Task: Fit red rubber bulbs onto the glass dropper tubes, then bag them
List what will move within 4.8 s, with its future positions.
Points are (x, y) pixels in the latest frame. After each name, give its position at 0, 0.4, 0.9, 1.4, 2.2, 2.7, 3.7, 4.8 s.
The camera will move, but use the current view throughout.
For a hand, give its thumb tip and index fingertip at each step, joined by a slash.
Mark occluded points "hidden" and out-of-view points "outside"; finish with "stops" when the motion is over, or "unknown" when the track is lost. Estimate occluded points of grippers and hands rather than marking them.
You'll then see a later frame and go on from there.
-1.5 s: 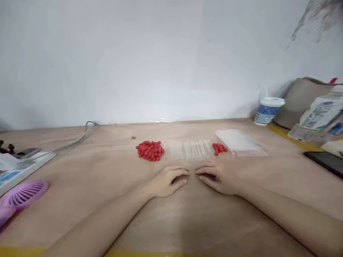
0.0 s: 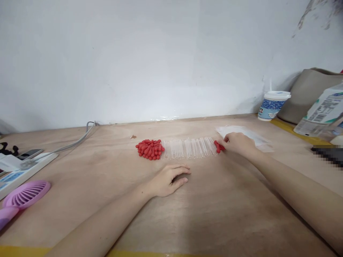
red rubber bulb: hidden (224, 140) (215, 131) (197, 152) (197, 152) (197, 152) (195, 158) (195, 161)
glass dropper tube: hidden hidden hidden hidden hidden (176, 149) (183, 157) (184, 162)
left hand: (187, 180)/(194, 175) (187, 180)/(194, 175) (184, 173)/(187, 170) (177, 147)/(174, 142) (177, 146)/(176, 140) (177, 147)/(175, 141) (181, 160)/(183, 159) (182, 164)/(187, 160)
right hand: (219, 140)/(226, 145) (220, 140)/(223, 145) (216, 132)/(218, 133) (197, 151)/(195, 152) (196, 151)/(194, 154) (196, 152)/(194, 154) (194, 160)/(189, 157) (194, 161)/(190, 162)

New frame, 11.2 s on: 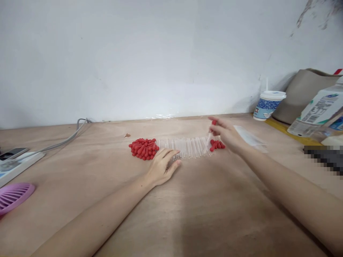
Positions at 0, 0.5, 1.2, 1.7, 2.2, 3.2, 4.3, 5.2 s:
red rubber bulb: (214, 124) (214, 138) stops
glass dropper tube: (208, 141) (224, 146) stops
red rubber bulb: hidden hidden (213, 144) (196, 150) (196, 152) (192, 158) (192, 163) (193, 161)
glass dropper tube: hidden hidden hidden (170, 148) (176, 146) (180, 158) (180, 163) (180, 162)
left hand: (178, 162)/(180, 153) (180, 163)/(181, 157) (171, 153)/(172, 152) (174, 144)/(169, 146) (175, 144)/(176, 145) (174, 162)/(180, 158) (173, 164)/(182, 161) (177, 165)/(180, 162)
right hand: (211, 126)/(208, 120) (217, 135)/(220, 131) (212, 146)/(212, 145) (197, 152)/(190, 148) (197, 154)/(201, 157) (192, 160)/(188, 158) (191, 164)/(187, 163) (190, 163)/(188, 162)

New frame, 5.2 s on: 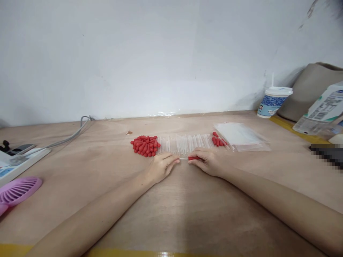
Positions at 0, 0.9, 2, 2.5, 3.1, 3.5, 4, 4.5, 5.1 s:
red rubber bulb: (193, 158) (193, 159) (192, 158) (205, 133) (219, 134) stops
glass dropper tube: (181, 158) (181, 159) (180, 159) (196, 145) (228, 144) stops
red rubber bulb: hidden hidden hidden hidden hidden hidden (226, 141) (201, 141) (189, 160)
left hand: (178, 162)/(180, 158) (179, 162)/(181, 158) (178, 161)/(180, 160) (178, 160)/(181, 151) (179, 160)/(181, 157) (179, 160)/(181, 158) (176, 157)/(177, 157) (169, 151)/(170, 149) (170, 142)/(164, 142)
right hand: (191, 160)/(188, 159) (191, 160)/(189, 160) (193, 160)/(190, 158) (207, 129)/(206, 126) (218, 131)/(222, 130) (230, 144)/(225, 142) (230, 143)/(226, 142) (209, 141)/(206, 141) (191, 165)/(191, 160)

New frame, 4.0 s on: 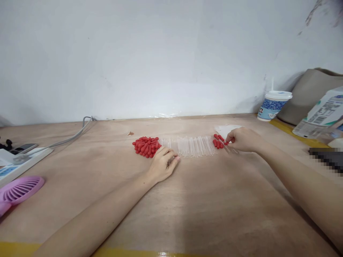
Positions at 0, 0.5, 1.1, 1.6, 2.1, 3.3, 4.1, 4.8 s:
red rubber bulb: (227, 143) (202, 143) (191, 162) (193, 158) (195, 155) (194, 161) (194, 159) (197, 160)
glass dropper tube: hidden hidden (170, 148) (174, 145) (180, 154) (184, 161) stops
left hand: (178, 158)/(179, 158) (171, 153)/(171, 150) (171, 143)/(165, 143) (175, 138)/(171, 140) (178, 159)/(182, 155) (182, 164)/(187, 160) stops
right hand: (230, 145)/(227, 145) (210, 143)/(207, 143) (192, 167)/(192, 162) (194, 159)/(192, 160) (197, 157)/(191, 156) (194, 162)/(188, 162) (194, 160)/(189, 159) (195, 163)/(191, 160)

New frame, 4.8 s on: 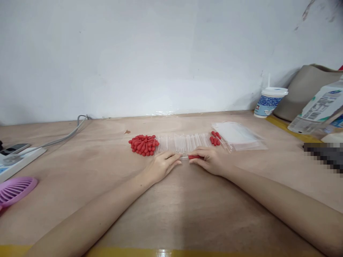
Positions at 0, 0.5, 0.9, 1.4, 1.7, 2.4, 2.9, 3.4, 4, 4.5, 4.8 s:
red rubber bulb: (193, 157) (193, 158) (192, 159) (191, 159) (191, 159) (197, 140) (221, 131) (215, 132) stops
glass dropper tube: (181, 158) (180, 159) (180, 160) (179, 160) (179, 160) (186, 152) (229, 143) hidden hidden hidden (225, 143)
red rubber bulb: hidden hidden hidden hidden hidden hidden hidden hidden (217, 139) (194, 150) (189, 159)
left hand: (179, 163)/(182, 156) (176, 162)/(179, 159) (177, 162)/(180, 159) (177, 162)/(180, 160) (177, 162)/(180, 159) (181, 165)/(186, 155) (180, 165)/(186, 160) (180, 165)/(185, 163) unknown
right hand: (191, 160)/(187, 157) (191, 161)/(187, 159) (190, 161)/(186, 160) (188, 161)/(185, 160) (188, 162)/(185, 160) (191, 141)/(193, 137) (216, 131)/(217, 128) (221, 144)/(221, 144) (221, 139)/(221, 141) (201, 151)/(197, 151) (197, 164)/(194, 158)

